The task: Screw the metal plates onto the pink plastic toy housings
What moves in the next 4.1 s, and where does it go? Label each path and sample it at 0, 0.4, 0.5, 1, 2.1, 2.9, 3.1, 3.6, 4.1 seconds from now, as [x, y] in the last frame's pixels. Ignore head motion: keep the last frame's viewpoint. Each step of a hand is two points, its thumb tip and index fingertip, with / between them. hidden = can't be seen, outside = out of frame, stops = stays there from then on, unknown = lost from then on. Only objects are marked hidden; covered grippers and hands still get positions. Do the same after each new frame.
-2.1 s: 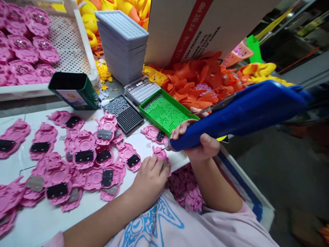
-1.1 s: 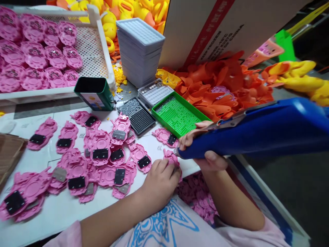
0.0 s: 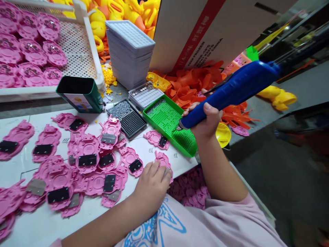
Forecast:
blue electric screwdriver: [229, 94] [225, 97] [225, 97] [258, 112] [230, 137] [259, 104] [233, 104] [229, 103] [275, 117]
pink toy housing with black plate: [157, 139] [157, 139] [157, 139] [157, 139] [157, 139] [157, 139] [157, 141] [162, 154] [162, 155]
left hand: [167, 181]/[171, 173] [167, 181]/[171, 174] [167, 181]/[171, 173] [167, 181]/[172, 173] [170, 179]/[172, 173] [183, 182]/[181, 167] [179, 169]/[171, 148] [172, 175]/[171, 166] [171, 183]/[170, 165]
right hand: [205, 104]/[201, 103] [199, 109]/[197, 107] [200, 108]/[198, 109] [226, 126]/[213, 115] [187, 161]/[180, 141] [226, 113]/[219, 111] [209, 110]/[204, 113] [201, 112]/[197, 115] [250, 123]/[235, 116]

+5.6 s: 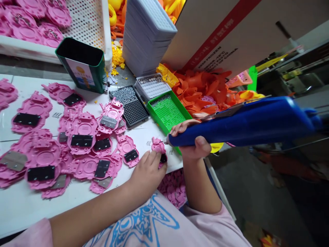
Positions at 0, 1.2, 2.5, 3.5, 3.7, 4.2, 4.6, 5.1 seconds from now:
blue electric screwdriver: [242, 126] [235, 104] [245, 121] [244, 127] [247, 131] [251, 110] [236, 108] [259, 106]
pink toy housing with black plate: [159, 152] [160, 154] [160, 153] [160, 153] [162, 159] [166, 167] [170, 173] hidden
pink toy housing with black plate: [128, 150] [128, 150] [128, 150] [128, 150] [128, 150] [128, 150] [149, 154] [158, 158]
left hand: [162, 169]/[166, 164] [159, 167]/[165, 165] [161, 169]/[166, 165] [163, 169]/[166, 166] [166, 176]/[170, 172] [161, 172]/[159, 152] [165, 180]/[169, 170] [160, 179]/[165, 166]
right hand: [198, 136]/[189, 127] [215, 107]/[208, 109] [218, 130]/[206, 119] [199, 140]/[186, 129] [212, 145]/[202, 129] [226, 113]/[222, 107] [212, 111]/[211, 103] [232, 113]/[224, 103]

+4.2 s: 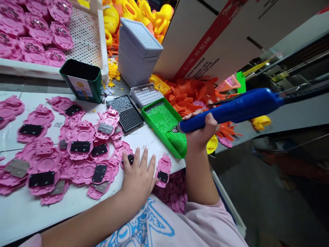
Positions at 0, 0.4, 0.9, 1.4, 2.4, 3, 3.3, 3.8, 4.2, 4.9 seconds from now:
blue electric screwdriver: [229, 111] [217, 110] [233, 107] [229, 133] [225, 138] [220, 144] [218, 144] [228, 110] [221, 106] [215, 106]
pink toy housing with black plate: [125, 154] [145, 157] [154, 161] stops
left hand: [158, 175]/[155, 156] [162, 183]/[166, 173] [157, 182]/[162, 169] [157, 176]/[160, 166] [157, 175]/[159, 167] [156, 176]/[160, 166] [156, 175]/[159, 167] [157, 178]/[162, 168] stops
right hand: [209, 115]/[206, 110] [197, 114]/[197, 107] [212, 115]/[206, 107] [202, 145]/[191, 136] [200, 150]/[189, 135] [192, 156]/[186, 138] [189, 155]/[180, 140] [214, 118]/[203, 113] [204, 110]/[201, 104] [199, 111]/[196, 107]

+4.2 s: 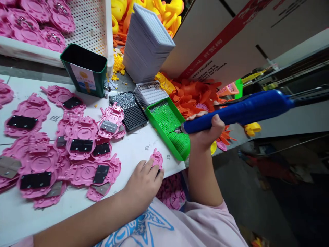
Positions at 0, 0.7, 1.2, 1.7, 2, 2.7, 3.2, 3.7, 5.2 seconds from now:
blue electric screwdriver: [235, 113] [228, 112] [227, 112] [241, 114] [228, 113] [236, 113] [228, 112] [234, 111] [234, 138]
right hand: [218, 116]/[213, 109] [210, 116]/[205, 112] [208, 115]/[205, 111] [220, 119]/[213, 112] [210, 117]/[206, 112] [217, 116]/[212, 109] [207, 115]/[204, 113] [216, 114]/[209, 109] [207, 148]/[199, 134]

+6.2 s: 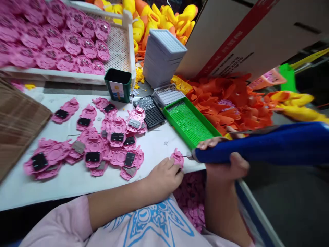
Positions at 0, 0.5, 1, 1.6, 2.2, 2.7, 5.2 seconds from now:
blue electric screwdriver: [262, 147] [266, 196] [279, 202] outside [268, 96] [265, 97] [216, 144]
pink toy housing with black plate: [124, 158] [124, 158] [134, 155] [134, 158] [157, 160] [158, 161] [160, 160]
left hand: [178, 179]/[182, 172] [172, 180]/[173, 172] [137, 168]/[146, 156] [135, 166]/[146, 154] [157, 162]/[163, 155] [155, 159]/[161, 152] [159, 161]/[168, 141]
right hand: [233, 153]/[230, 137] [253, 194]/[264, 173] [268, 197]/[274, 173] [293, 156]/[280, 149] [230, 97]/[232, 104] [223, 99]/[225, 106] [205, 157]/[188, 147]

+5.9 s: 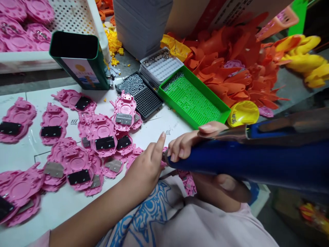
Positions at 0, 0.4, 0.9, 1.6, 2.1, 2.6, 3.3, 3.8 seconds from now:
blue electric screwdriver: [252, 154] hidden outside [321, 42] [325, 45] outside [261, 123] [247, 138]
pink toy housing with black plate: [162, 158] [162, 163] [170, 151] [167, 158] [167, 156] [167, 156] stops
left hand: [160, 162]/[165, 133] [160, 160]/[165, 133] [163, 164]/[174, 157] [165, 169]/[172, 158] [173, 172]/[173, 162] [170, 174]/[178, 167] stops
right hand: [221, 184]/[203, 135] [216, 190]/[203, 154] outside [268, 57]/[255, 66] [262, 62]/[251, 69] [282, 69]/[257, 52] [243, 149]/[219, 119] [224, 164]/[211, 117]

